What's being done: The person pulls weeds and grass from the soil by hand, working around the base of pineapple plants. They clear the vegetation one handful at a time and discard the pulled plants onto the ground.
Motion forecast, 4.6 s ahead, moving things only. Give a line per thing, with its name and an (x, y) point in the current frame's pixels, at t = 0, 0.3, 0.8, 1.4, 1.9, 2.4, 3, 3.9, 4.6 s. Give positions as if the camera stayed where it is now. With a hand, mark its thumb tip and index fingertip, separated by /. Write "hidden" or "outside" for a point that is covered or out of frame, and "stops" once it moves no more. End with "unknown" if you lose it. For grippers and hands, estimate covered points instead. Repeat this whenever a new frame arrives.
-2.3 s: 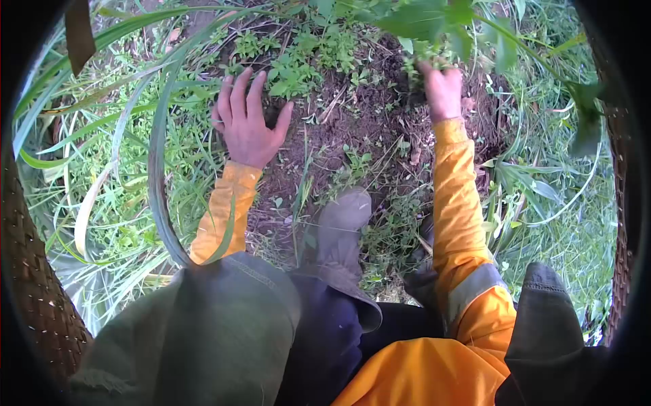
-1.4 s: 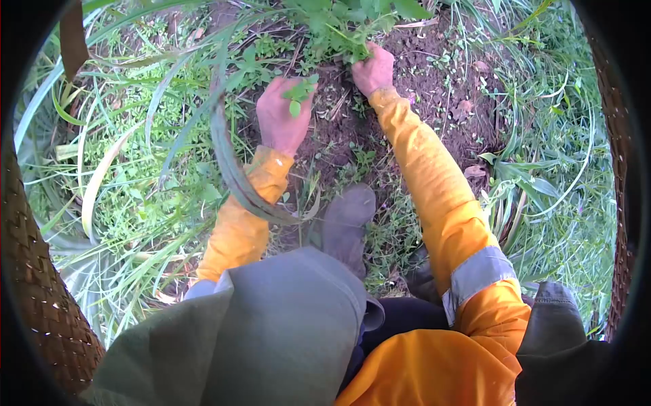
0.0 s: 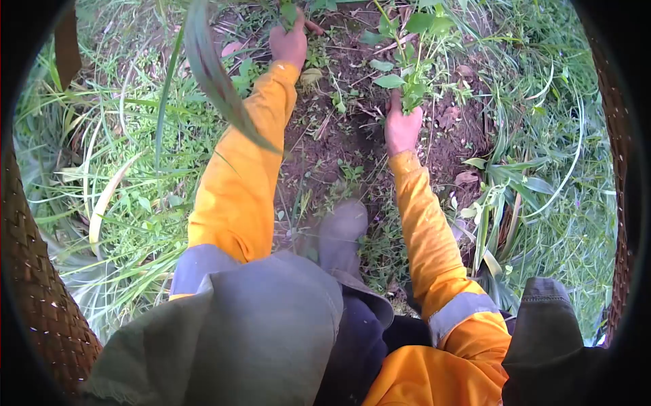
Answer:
leafy weed bunch: (412, 71) (442, 83) (473, 73) (469, 72) (377, 64) (316, 241) (327, 228) stops
long grass clump with roots: (280, 15) (239, 17) (106, 122) (198, 42) (301, 46) (225, 217) (190, 242) stops
left hand: (310, 14)/(306, 21) (273, 20)/(281, 37) (63, 141)/(110, 119) (232, 31)/(250, 57) (325, 70)/(379, 67) (371, 198)/(363, 167) (313, 211)/(307, 198) (317, 188)/(323, 172) (310, 61)/(300, 49)
right hand: (391, 92)/(388, 96) (416, 102)/(413, 104) (445, 74)/(443, 72) (425, 73)/(421, 72) (355, 101)/(367, 78) (321, 230)/(301, 207) (347, 106)/(340, 93) (355, 151)/(353, 144) (364, 131)/(364, 128)

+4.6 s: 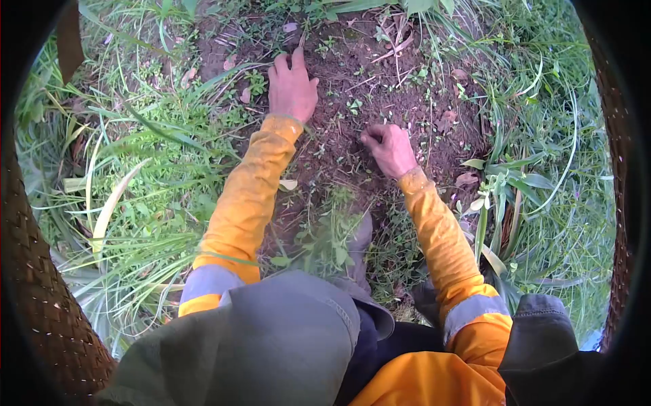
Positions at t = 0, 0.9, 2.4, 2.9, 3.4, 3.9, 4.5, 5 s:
left hand: (311, 71)/(301, 59) (336, 143)/(324, 104) (334, 140)/(326, 123) (323, 137)/(316, 126) (306, 117)/(291, 109) (330, 197)/(307, 164) (310, 233)/(297, 210) (285, 268)/(270, 258)
right hand: (366, 138)/(366, 135) (446, 99)/(443, 98) (430, 58)/(429, 58) (434, 62)/(437, 63) (388, 65)/(390, 66) (362, 175)/(354, 167) (352, 185)/(301, 178) (314, 196)/(298, 193)

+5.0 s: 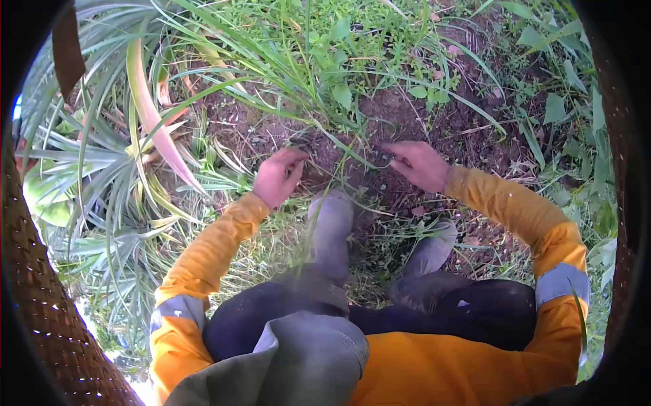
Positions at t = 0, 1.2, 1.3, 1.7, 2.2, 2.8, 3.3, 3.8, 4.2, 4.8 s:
tall grass clump: (305, 91) (315, 94) (321, 94) (327, 85) (337, 89) (319, 85) (288, 82) (351, 66) (375, 68) (237, 50)
left hand: (303, 172)/(303, 153) (346, 139)/(339, 127) (346, 138)/(342, 129) (344, 128)/(350, 131) (342, 134)/(350, 140) (329, 135)/(337, 144) (298, 124)/(309, 129) (345, 111)/(338, 98) (350, 100)/(344, 109) (261, 55)/(273, 76)
right hand: (391, 169)/(383, 153) (359, 128)/(363, 131) (360, 128)/(363, 130) (362, 137)/(358, 135) (358, 135)/(357, 150) (379, 112)/(385, 97) (367, 103)/(365, 98) (369, 103)/(369, 109) (387, 120)/(386, 135) (499, 34)/(478, 45)

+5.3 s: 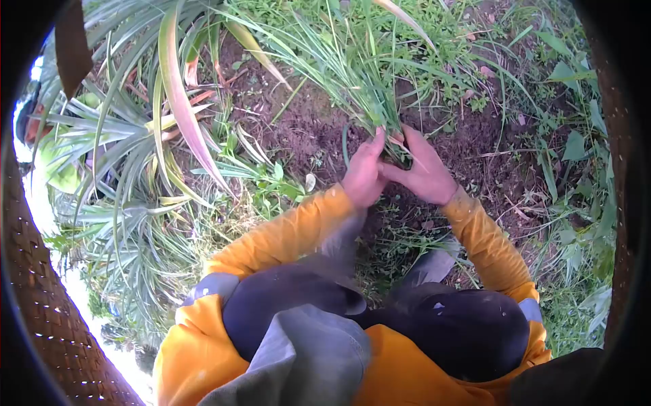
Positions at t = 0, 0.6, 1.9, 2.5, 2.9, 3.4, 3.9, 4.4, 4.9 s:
tall grass clump: (366, 101) (305, 160) (246, 161) stops
bunch of weeds and dry stalks: hidden hidden (372, 63) (364, 71) (360, 57) (395, 78) (435, 93) (312, 182) (336, 184)
small grass tuft: hidden hidden (457, 36) (443, 28) (457, 44) (563, 96) (524, 133) (575, 138) (550, 146)
left hand: (375, 128)/(397, 139) (327, 175)/(325, 159) (398, 88)/(358, 63) (371, 112)/(366, 107) (347, 76)/(321, 55) (362, 102)/(360, 86) (404, 94)/(407, 69) (263, 192)/(274, 172) (288, 214)/(281, 197)
right hand: (383, 158)/(393, 120) (375, 190)/(363, 171) (408, 71)/(444, 40) (425, 41)/(431, 38) (441, 68)/(446, 65) (514, 60)/(517, 65) (492, 137)/(498, 139) (554, 125)/(546, 123) (516, 130)/(513, 134)

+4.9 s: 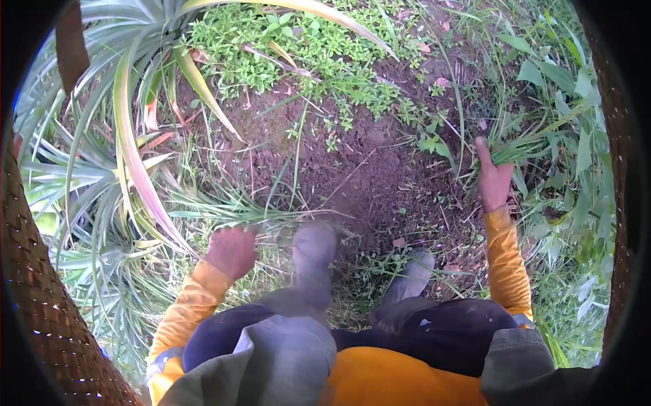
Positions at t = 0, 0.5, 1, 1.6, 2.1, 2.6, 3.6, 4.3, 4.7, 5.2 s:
small grass tuft: (514, 149) (341, 221) hidden hidden hidden hidden hidden hidden hidden hidden
small broadleaf seedling: (432, 145) (432, 145) (432, 145) (432, 145) (432, 145) (432, 145) (432, 145) (423, 180) hidden hidden
left hand: (259, 252)/(250, 235) (318, 207)/(318, 184) (340, 144)/(314, 138) (312, 142)/(307, 139) (323, 138)/(318, 127) (355, 176)/(354, 166) (360, 96)/(367, 87) (375, 159)/(377, 140) (405, 117)/(399, 113) (360, 220)/(355, 214)
right hand: (477, 140)/(475, 143) (360, 208)/(358, 202) (384, 111)/(397, 110) (341, 126)/(349, 124) (358, 188)/(356, 185) (381, 100)/(380, 83) (398, 202)/(400, 184) (382, 183)/(388, 183) (403, 213)/(405, 191) (459, 116)/(456, 113)

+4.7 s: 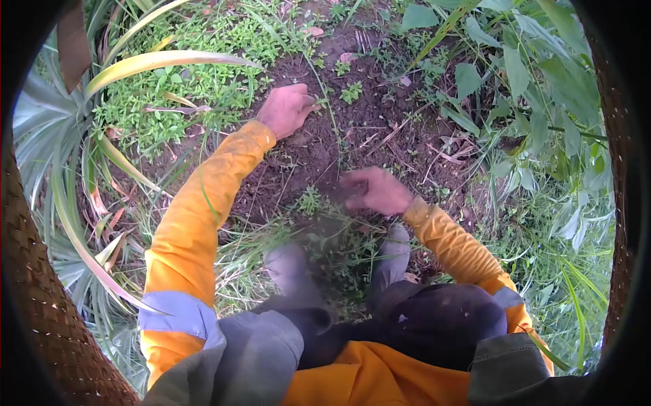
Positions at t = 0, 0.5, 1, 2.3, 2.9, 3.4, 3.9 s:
left hand: (316, 109)/(309, 107) (303, 229)/(298, 224) (286, 192)/(282, 188) (342, 132)/(344, 124) (293, 146)/(281, 151) (300, 180)/(303, 156) (286, 188)/(289, 161)
right hand: (349, 203)/(345, 179) (370, 85)/(366, 83) (384, 140)/(386, 136) (362, 141)/(363, 132) (322, 114)/(316, 104) (240, 138)/(236, 129) (204, 147)/(200, 140)

